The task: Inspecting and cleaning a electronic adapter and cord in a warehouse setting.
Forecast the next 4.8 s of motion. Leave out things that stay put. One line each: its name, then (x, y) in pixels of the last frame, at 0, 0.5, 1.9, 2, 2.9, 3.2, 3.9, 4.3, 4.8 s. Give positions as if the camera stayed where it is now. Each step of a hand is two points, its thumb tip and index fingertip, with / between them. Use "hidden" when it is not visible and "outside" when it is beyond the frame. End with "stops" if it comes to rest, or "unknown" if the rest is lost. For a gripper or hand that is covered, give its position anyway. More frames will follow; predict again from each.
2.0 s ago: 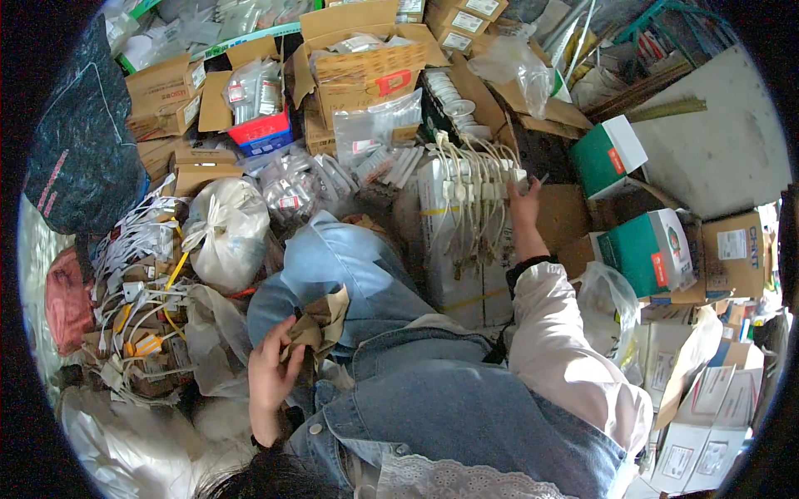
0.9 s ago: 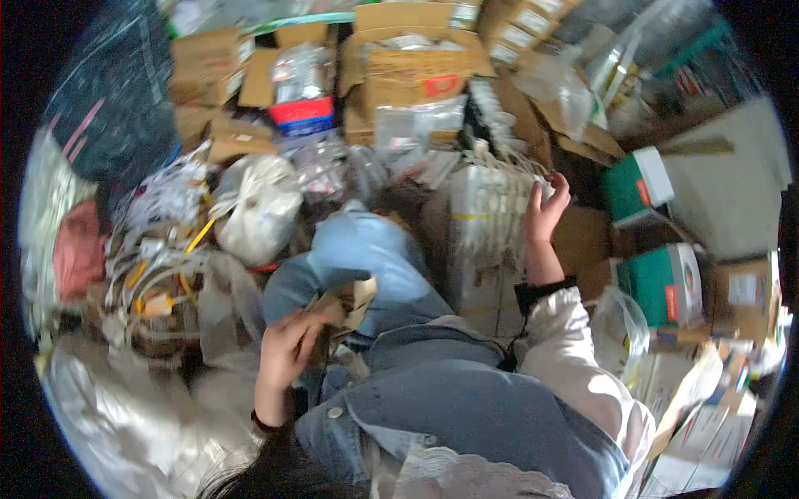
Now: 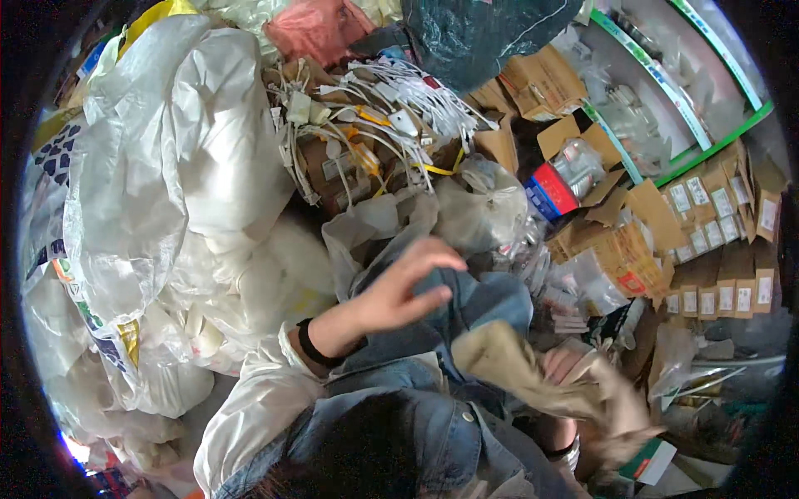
beige cleaning cloth: (543, 380) (546, 369) (537, 369) (537, 369) (530, 364) (533, 355) (526, 349) (533, 359) (555, 359)
white adapter with cord and plug: hidden hidden (355, 168) (351, 165) (527, 279) (520, 382) (499, 357) (500, 366) (494, 330)
left hand: (447, 293)/(460, 267) (333, 154)/(342, 156) (353, 149)/(357, 143) (347, 136)/(355, 134) (488, 282)/(506, 241) (500, 377)/(507, 359) (470, 363)/(488, 340) (485, 372)/(476, 360) (481, 344)/(468, 339)
right hand: (572, 393)/(578, 360) (572, 352)/(583, 343) (548, 355)/(567, 340) (548, 356)/(567, 341) (519, 358)/(534, 352) (524, 355)/(521, 335) (553, 347)/(540, 327) (549, 357)/(540, 330) (590, 365)/(572, 343)

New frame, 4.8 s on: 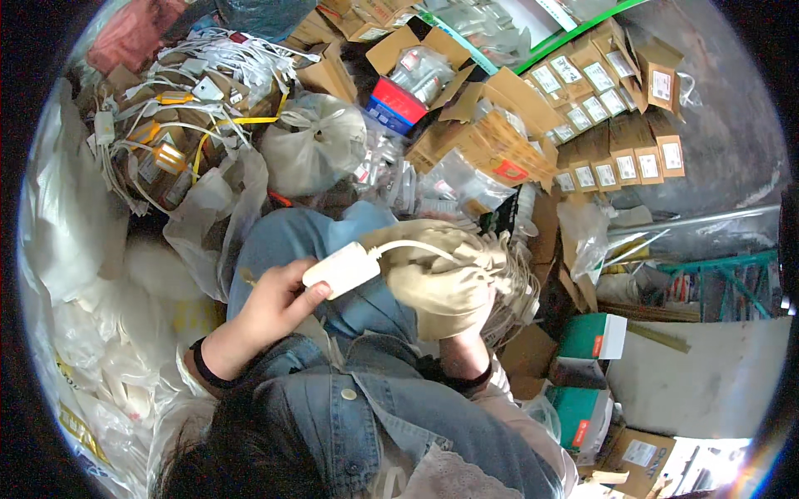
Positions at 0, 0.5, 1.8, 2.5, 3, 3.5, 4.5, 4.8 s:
beige cleaning cloth: (439, 274) (396, 283) (468, 245) (474, 261) (480, 259) (477, 258) (488, 258) (478, 245)
white adapter with cord and plug: (341, 271) (316, 254) (297, 243) (293, 241) (296, 239) stops
left hand: (329, 292)/(318, 291) (294, 278)/(299, 259) (275, 262)/(286, 252) (272, 262)/(284, 241) (275, 259)/(288, 239) (275, 257)/(288, 242) (275, 255)/(288, 233) (276, 251)/(287, 235)
right hand: (482, 270)/(452, 251) (427, 290)/(417, 252) (496, 252)/(509, 226) (511, 265)/(540, 242) (498, 263)/(511, 266) (501, 255)/(509, 252) (502, 256)/(511, 254) (497, 245)/(501, 239)

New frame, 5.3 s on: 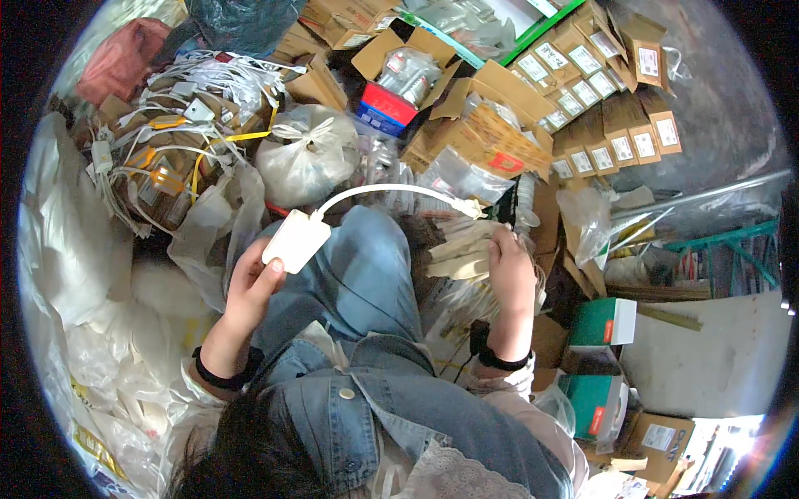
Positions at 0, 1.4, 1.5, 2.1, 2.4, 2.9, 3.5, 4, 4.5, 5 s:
beige cleaning cloth: (466, 249) (465, 248) (468, 256) (486, 234) (478, 242) (411, 250) (368, 285) (387, 297) (398, 291) (409, 283)
white adapter with cord and plug: (296, 242) (298, 241) (301, 242) (300, 239) (318, 248) (354, 284) (342, 290) (319, 291) (335, 291) (317, 316)
left hand: (278, 261)/(286, 247) (283, 261)/(291, 243) (283, 260)/(291, 242) (284, 259)/(290, 246) (301, 264)/(302, 263) (347, 301)/(337, 286) (347, 308)/(333, 288) (302, 306)/(306, 284) (320, 305)/(340, 309) (335, 336)/(347, 303)
right hand: (495, 242)/(498, 238) (505, 228)/(510, 225) (504, 227)/(510, 225) (538, 217)/(540, 215) (533, 219)/(530, 217) (395, 280)/(395, 270) (400, 296)/(390, 277) (405, 300)/(406, 291) (379, 315)/(380, 309) (368, 312)/(366, 307)

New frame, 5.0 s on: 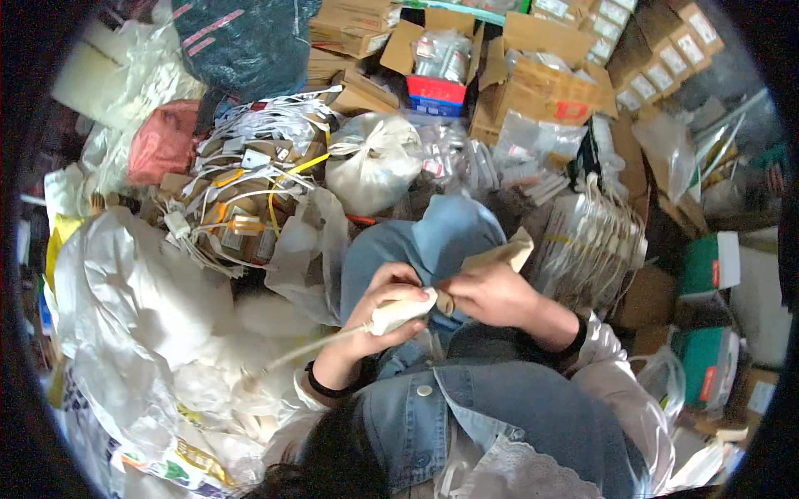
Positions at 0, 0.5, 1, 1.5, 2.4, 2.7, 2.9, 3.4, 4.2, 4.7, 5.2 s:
beige cleaning cloth: (491, 262) (490, 265) (475, 267) (457, 283) (460, 273) (447, 276) (492, 253) (483, 257) (509, 226) (487, 244) (482, 224)
white adapter with cord and plug: (402, 312) (395, 304) (387, 295) (381, 298) (335, 295) (356, 299) (389, 303) (343, 275) (337, 292) (353, 303) (352, 298)
left hand: (422, 328)/(426, 295) (425, 319)/(419, 278) (418, 310)/(408, 267) (405, 312)/(401, 272) (353, 312)/(349, 270) (378, 317)/(381, 271) (419, 313)/(420, 277) (354, 275)/(374, 252) (344, 304)/(358, 261) (370, 319)/(381, 272) (380, 309)/(379, 264)
right hand: (454, 298)/(452, 294) (459, 295)/(463, 287) (463, 285)/(474, 279) (465, 285)/(478, 283) (481, 275)/(493, 266) (468, 289)/(474, 276) (454, 298)/(451, 283) (448, 285)/(454, 280) (534, 229)/(529, 219) (497, 243)/(512, 236) (518, 215)/(505, 215)

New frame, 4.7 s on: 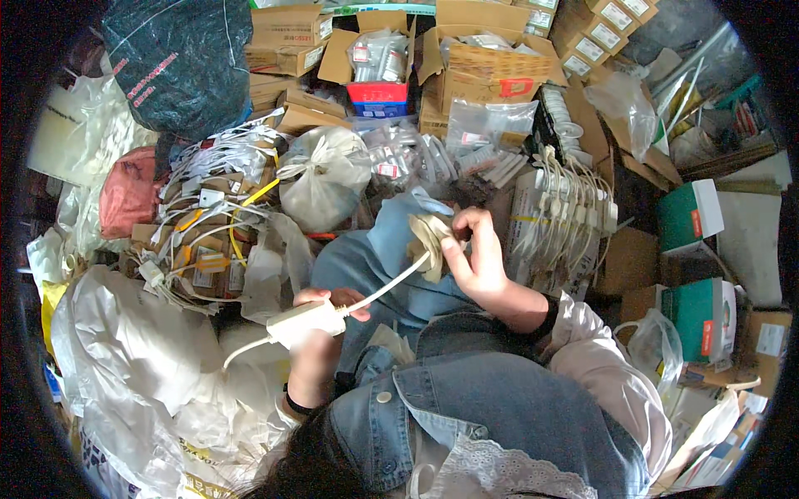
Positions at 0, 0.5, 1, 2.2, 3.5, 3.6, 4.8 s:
beige cleaning cloth: (432, 242) (427, 222) (496, 192) (452, 242) (474, 245) (475, 244) (534, 324)
white adapter with cord and plug: (306, 324) (306, 319) (270, 325) (320, 305) (314, 311) (313, 310) (324, 430)
left hand: (322, 338)/(327, 291) (330, 327)/(325, 282) (276, 344)/(277, 306) (328, 320)/(357, 280) (324, 323)/(356, 302) (323, 323)/(355, 301) (348, 405)/(326, 384)
right hand: (441, 240)/(457, 229) (461, 207)/(449, 208) (505, 187)/(485, 172) (450, 257)/(446, 219) (478, 254)/(479, 216) (478, 259)/(479, 219) (545, 336)/(543, 290)

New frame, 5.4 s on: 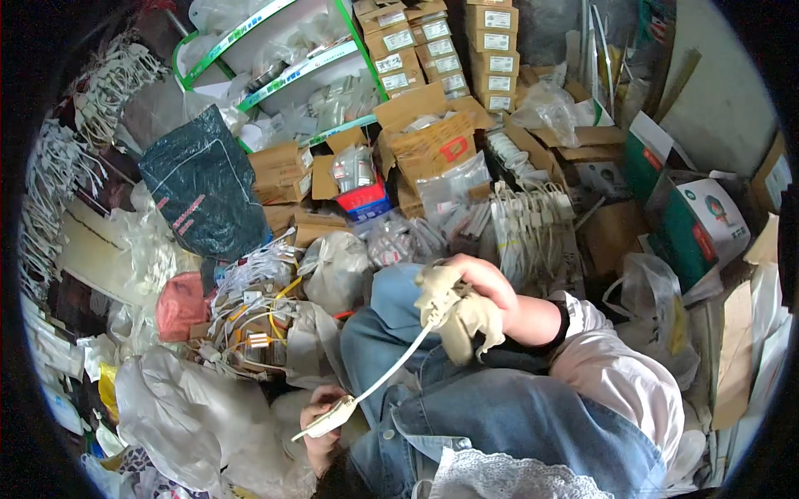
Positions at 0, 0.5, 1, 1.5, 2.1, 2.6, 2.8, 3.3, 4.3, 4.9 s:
beige cleaning cloth: (458, 312) (434, 319) (402, 350) (426, 309) (408, 331) (413, 339) (416, 342) (422, 342) (427, 338) (410, 325)
white adapter with cord and plug: (331, 418) (307, 395) (309, 404) (323, 392) (334, 389) (326, 391) (325, 393) (327, 397) (315, 397) (324, 395)
left hand: (336, 428)/(328, 398) (301, 410)/(286, 370) (352, 353)/(366, 354) (360, 343)/(384, 362) (381, 344)/(387, 349) (398, 357)/(386, 355) (400, 364)/(389, 361) (405, 367)/(393, 365) (367, 353)/(365, 352) (384, 356)/(375, 354)
right hand: (456, 320)/(432, 292) (429, 320)/(410, 305) (405, 353)/(392, 342) (414, 288)/(407, 286) (404, 340)/(398, 316) (412, 352)/(405, 335) (418, 356)/(415, 343) (425, 354)/(411, 343) (416, 333)/(406, 325) (408, 340)/(398, 314)

